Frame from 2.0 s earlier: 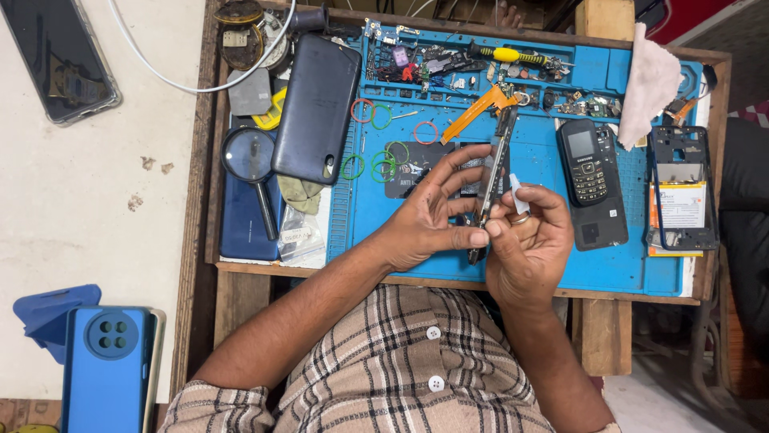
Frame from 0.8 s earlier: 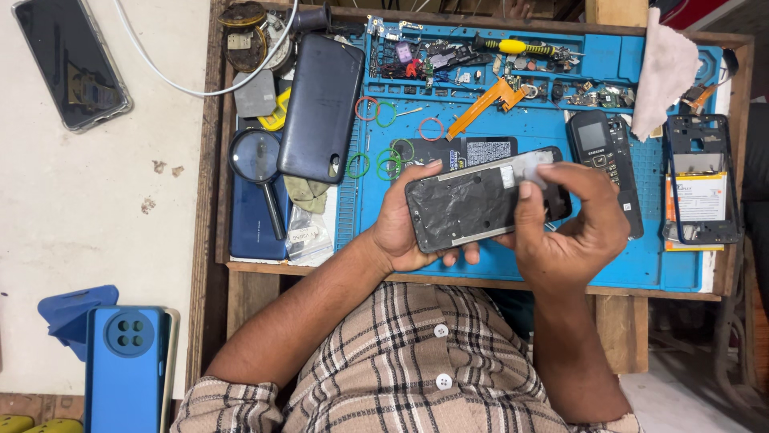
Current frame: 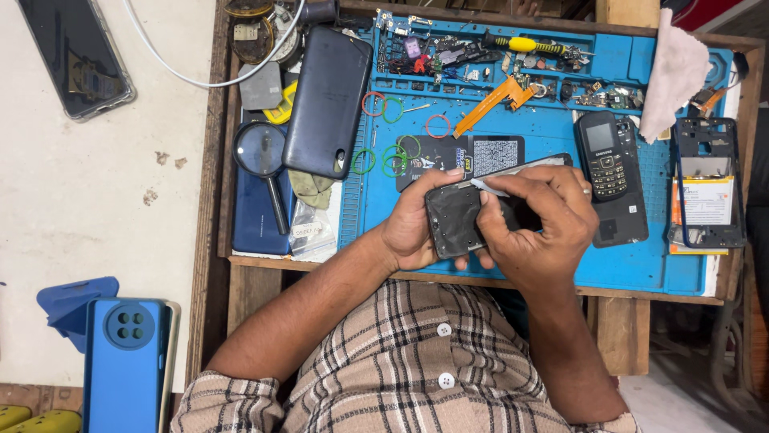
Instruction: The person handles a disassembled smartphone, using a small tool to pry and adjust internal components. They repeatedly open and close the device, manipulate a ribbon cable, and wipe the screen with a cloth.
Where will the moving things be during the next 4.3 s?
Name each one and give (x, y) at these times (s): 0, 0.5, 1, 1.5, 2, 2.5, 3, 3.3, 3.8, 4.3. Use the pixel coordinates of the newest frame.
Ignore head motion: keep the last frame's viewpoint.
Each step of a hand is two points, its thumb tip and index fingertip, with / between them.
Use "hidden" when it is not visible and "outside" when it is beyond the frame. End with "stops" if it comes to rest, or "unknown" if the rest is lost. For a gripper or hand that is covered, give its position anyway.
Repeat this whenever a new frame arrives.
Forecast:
disassembled smartphone body: (495, 207) (495, 204) (490, 202) (488, 201) (488, 201) (490, 201) (493, 191) (497, 189) (479, 188) (423, 156)
small white wipe: (485, 186) (482, 185) (478, 176) (473, 173) (472, 172) (488, 168) (617, 169) (633, 177) (579, 192) (536, 203)
left hand: (451, 168)/(499, 211) (452, 168)/(497, 209) (444, 162)/(495, 196) (444, 159)/(493, 195) (446, 159)/(493, 196) (446, 159)/(497, 191) (437, 150)/(514, 175) (437, 149)/(517, 175) (442, 243)/(451, 168) (422, 235)/(461, 167)
right hand: (489, 196)/(496, 180) (487, 198)/(493, 182) (491, 185)/(492, 169) (485, 182)/(487, 164) (484, 183)/(486, 164) (501, 176)/(505, 161) (610, 176)/(625, 174) (625, 186)/(644, 184) (738, 209)/(767, 204) (533, 212)/(541, 198)

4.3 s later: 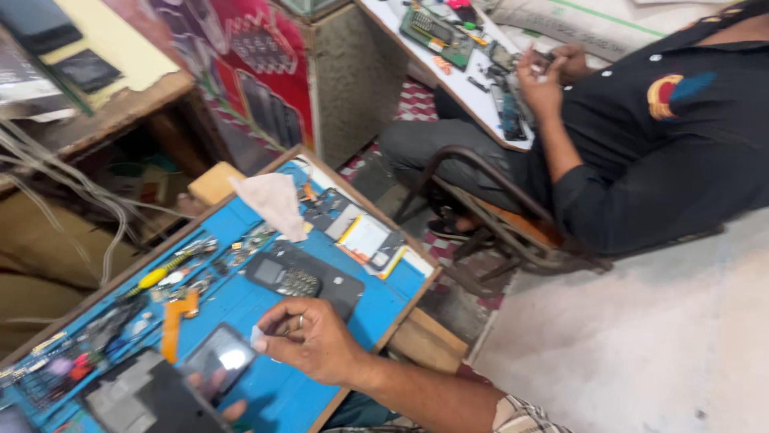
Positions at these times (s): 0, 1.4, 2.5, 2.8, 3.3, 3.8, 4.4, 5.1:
disassembled smartphone body: (150, 397) (185, 369) (179, 373) (184, 367) (186, 361) (191, 358) (212, 352) (219, 347)
small white wipe: (258, 339) (226, 363) (222, 367) (226, 363) (229, 359) (229, 361) hidden hidden
tiny pale scrap: (289, 315) (289, 315) (289, 315) (289, 315) (283, 319) (231, 354) hidden hidden
left hand: outside/(206, 361) (184, 406)/(199, 340) (179, 411)/(195, 346) (179, 401)/(201, 341) (187, 395)/(203, 338) (189, 382)/(213, 341) (213, 371)/(225, 336) (223, 370)/(230, 335)
right hand: (260, 347)/(262, 331) (298, 322)/(290, 307) (300, 305)/(276, 299) (293, 316)/(278, 312) (287, 322)/(276, 315) (249, 350)/(224, 352) (262, 360)/(242, 358) (271, 357)/(256, 355)

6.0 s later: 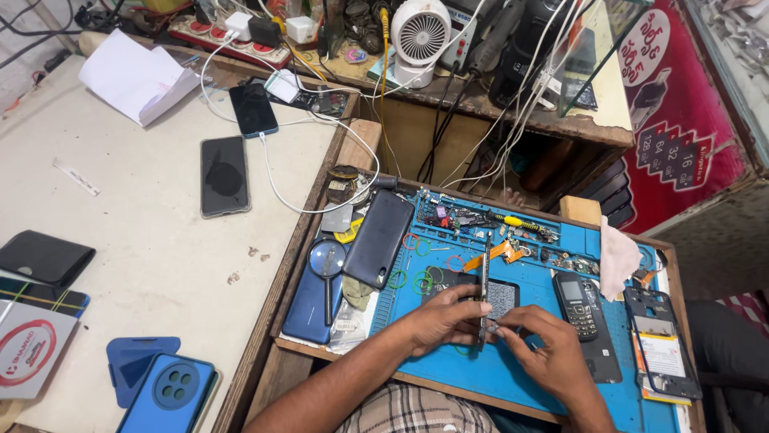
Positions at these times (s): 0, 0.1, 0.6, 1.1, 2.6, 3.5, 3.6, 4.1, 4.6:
disassembled smartphone body: (484, 290) (484, 291) (485, 301) (487, 293) (483, 283) (491, 274) stops
small white wipe: (493, 327) (492, 327) (504, 329) (648, 267) hidden hidden hidden hidden hidden
left hand: (486, 305)/(486, 293) (486, 306)/(487, 293) (483, 307)/(489, 298) (471, 284)/(499, 301) (471, 294)/(496, 288) (470, 291)/(503, 288) (473, 298)/(502, 287) (473, 301)/(493, 261) (467, 295)/(491, 259)
right hand: (504, 333)/(504, 321) (504, 332)/(504, 321) (513, 332)/(516, 320) (657, 269)/(662, 260) (543, 359)/(546, 350) (550, 345)/(555, 340) (549, 342)/(554, 337) (544, 349)/(547, 342) (540, 352)/(543, 341)

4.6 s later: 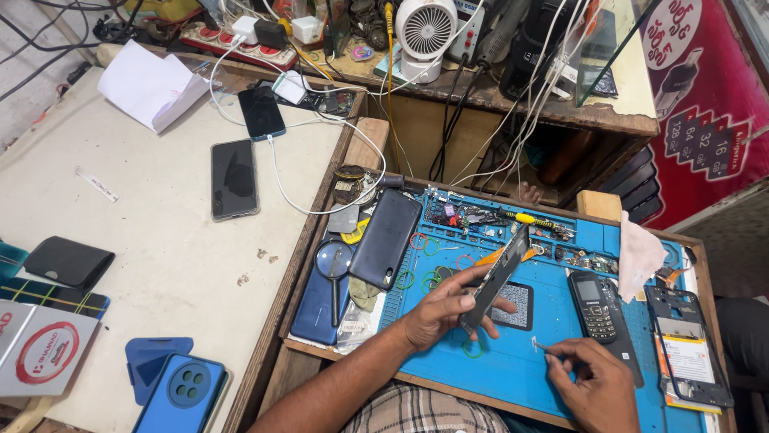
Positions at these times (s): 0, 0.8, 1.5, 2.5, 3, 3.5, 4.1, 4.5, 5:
thin metal blade tool: (542, 346) (539, 349) (538, 352) (453, 276) (458, 275) (463, 275) (467, 275) (469, 275) (485, 270)
left hand: (470, 302)/(497, 265) (447, 269)/(496, 265) (443, 257)/(495, 265) (445, 261)/(481, 278) (452, 261)/(488, 283) (452, 262)/(482, 299) (454, 264)/(488, 291) (454, 265)/(482, 298) (457, 267)/(494, 291)
right hand: (550, 361)/(553, 350) (544, 358)/(546, 345) (543, 357)/(544, 346) (459, 285)/(465, 279) (497, 265)/(503, 262) (469, 284)/(475, 280) (475, 281)/(480, 277) (472, 286)/(479, 283) (489, 281)/(494, 276)

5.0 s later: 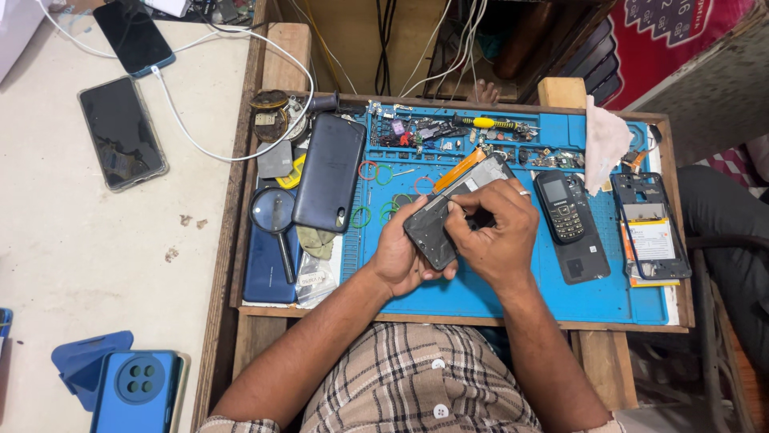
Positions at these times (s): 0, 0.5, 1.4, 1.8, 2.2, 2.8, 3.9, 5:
thin metal blade tool: (448, 198) (443, 204) (436, 225) (434, 223) (435, 221) (435, 221) (439, 213) (435, 218)
left hand: (418, 194)/(461, 214) (420, 194)/(457, 222) (418, 211)/(463, 230) (418, 210)/(459, 222) (419, 209)/(459, 205) (419, 210)/(462, 209) (418, 210)/(461, 218) (422, 210)/(465, 216)
right hand: (454, 207)/(459, 201) (449, 214)/(456, 211) (441, 232)/(448, 225) (440, 232)/(447, 225) (440, 231)/(449, 227) (438, 229)/(447, 226) (443, 223)/(452, 221) (436, 225)/(448, 222)

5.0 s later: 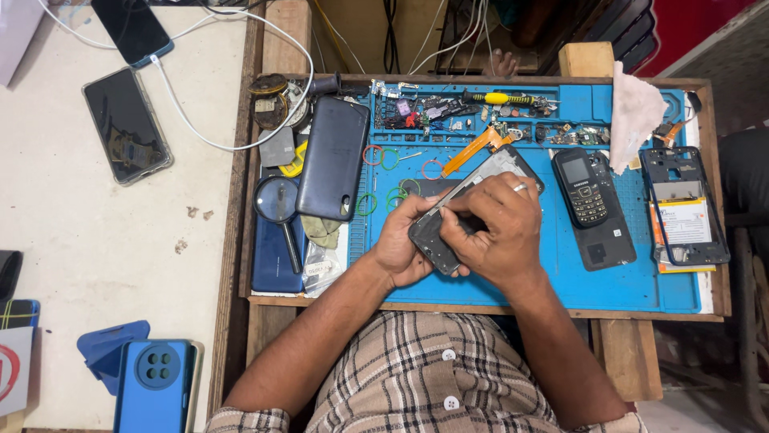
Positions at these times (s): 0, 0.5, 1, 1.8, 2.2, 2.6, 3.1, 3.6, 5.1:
disassembled smartphone body: (473, 209) (472, 210) (471, 207) (472, 208) (472, 210) (473, 211) (468, 217) (469, 221) (404, 167)
thin metal blade tool: (440, 206) (451, 198) (436, 208) (446, 201) (448, 200) hidden hidden hidden (527, 222)
left hand: (428, 196)/(474, 200) (429, 196)/(474, 208) (426, 194)/(469, 209) (429, 195)/(470, 216) (431, 194)/(474, 217) (430, 194)/(473, 213) (433, 196)/(490, 201) (439, 188)/(496, 201) (407, 185)/(416, 154)
right hand: (441, 213)/(453, 209) (453, 204)/(466, 205) (442, 217)/(448, 207) (448, 211)/(459, 208) (453, 207)/(465, 206) (451, 212)/(461, 208) (502, 169)/(514, 171) (505, 173)/(519, 171) (521, 229)/(525, 218)

